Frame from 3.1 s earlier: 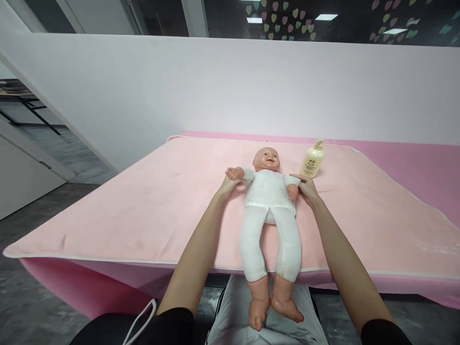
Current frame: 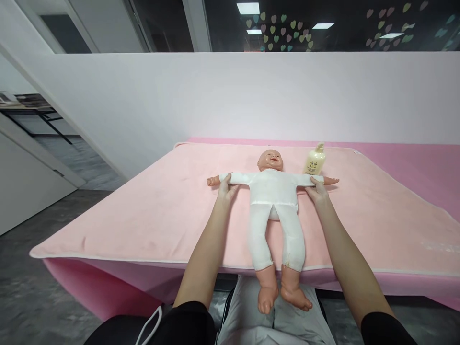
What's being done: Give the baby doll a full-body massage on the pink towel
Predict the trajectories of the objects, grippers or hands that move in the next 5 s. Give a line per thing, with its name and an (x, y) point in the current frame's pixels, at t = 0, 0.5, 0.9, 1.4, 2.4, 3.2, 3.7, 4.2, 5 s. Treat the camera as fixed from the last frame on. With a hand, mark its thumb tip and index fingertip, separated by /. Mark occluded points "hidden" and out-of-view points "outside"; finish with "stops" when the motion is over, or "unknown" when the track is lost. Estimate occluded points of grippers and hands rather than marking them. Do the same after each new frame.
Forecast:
left hand: (231, 174)/(229, 173) (221, 171)/(221, 173) (214, 173)/(212, 175) (209, 173)/(208, 175) (238, 172)/(235, 183) (256, 178)/(248, 193) (252, 177)/(248, 193) (254, 180)/(249, 195) (245, 175)/(244, 191)
right hand: (309, 177)/(311, 171) (317, 174)/(317, 172) (325, 177)/(330, 177) (328, 180)/(335, 182) (300, 186)/(300, 190) (296, 192)/(298, 194) (298, 192)/(299, 195) (304, 191)/(306, 193) (303, 192)/(307, 192)

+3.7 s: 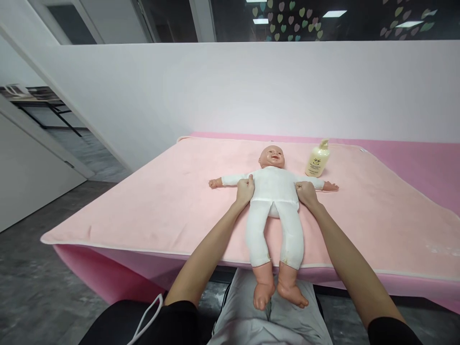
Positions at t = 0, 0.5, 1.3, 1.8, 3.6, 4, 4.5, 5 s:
left hand: (254, 173)/(249, 188) (255, 176)/(250, 191) (247, 171)/(245, 187) (249, 174)/(245, 187) (272, 312)/(262, 305) (268, 288)/(259, 286) (247, 209)/(238, 195) (257, 207)/(258, 186)
right hand: (299, 189)/(301, 192) (306, 189)/(308, 190) (305, 189)/(309, 190) (305, 189)/(307, 191) (298, 184)/(297, 180) (306, 178)/(301, 179) (314, 168)/(307, 172) (294, 175)/(297, 160)

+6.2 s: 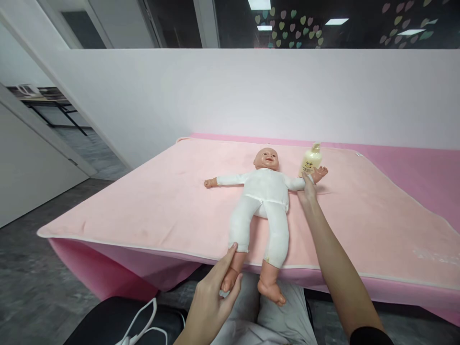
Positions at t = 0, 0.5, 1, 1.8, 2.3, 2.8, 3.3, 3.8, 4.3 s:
left hand: (238, 276)/(235, 245) (237, 273)/(237, 241) (248, 212)/(242, 184) (251, 218)/(244, 193) (210, 238)/(203, 219) (214, 243)/(205, 225) (251, 187)/(249, 174) (231, 240)/(219, 224) (234, 268)/(236, 257)
right hand: (302, 173)/(306, 170) (309, 178)/(320, 173) (305, 170)/(314, 166) (281, 181)/(285, 179) unknown

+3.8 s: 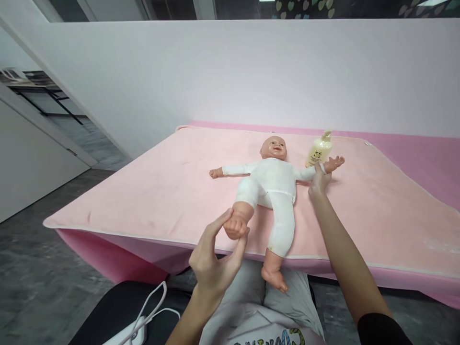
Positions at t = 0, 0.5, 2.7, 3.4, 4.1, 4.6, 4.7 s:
left hand: (241, 231)/(229, 216) (244, 258)/(246, 248) (247, 225)/(243, 211) (261, 202)/(258, 188) (254, 253)/(249, 237) (238, 228)/(244, 229) (240, 205)/(245, 212)

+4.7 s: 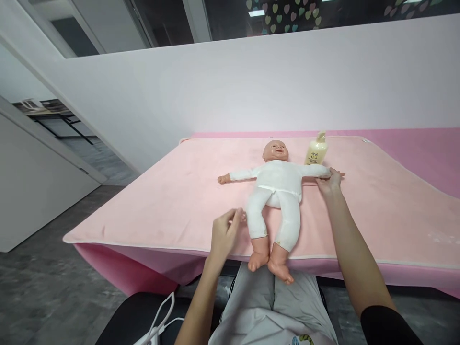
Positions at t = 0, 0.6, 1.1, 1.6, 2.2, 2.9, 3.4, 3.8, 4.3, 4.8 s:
baby doll in white suit: (279, 184) (277, 184) (277, 187) (274, 189) (270, 192) stops
left hand: (241, 209)/(247, 216) (245, 170)/(246, 170) (241, 171)/(239, 169) (238, 170)/(234, 165) (250, 175)/(254, 161) (249, 174)/(251, 159) (240, 172)/(234, 166) (240, 172)/(233, 166) (257, 178)/(266, 164) (255, 177)/(262, 161)
right hand: (329, 169)/(330, 167) (333, 173)/(337, 172) (325, 184)/(322, 174) (277, 272)/(293, 252) (297, 203)/(299, 197) (285, 196)/(286, 189) (302, 261)/(305, 252) (304, 269)/(309, 252) (284, 194)/(288, 184) (300, 197)/(314, 180)

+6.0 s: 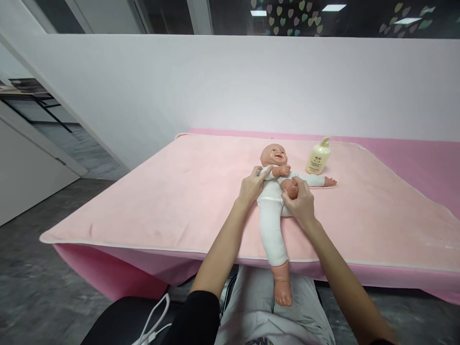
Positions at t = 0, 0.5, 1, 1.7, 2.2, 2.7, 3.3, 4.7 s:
left hand: (261, 180)/(270, 166) (255, 172)/(245, 157) (246, 171)/(238, 163) (259, 176)/(260, 163) unknown
right hand: (289, 190)/(292, 178) (312, 254)/(325, 237) (312, 271)/(323, 265) (306, 228)/(316, 214) (293, 275)/(297, 273) (289, 200)/(289, 191) (325, 259)/(330, 251) (318, 177)/(314, 178)

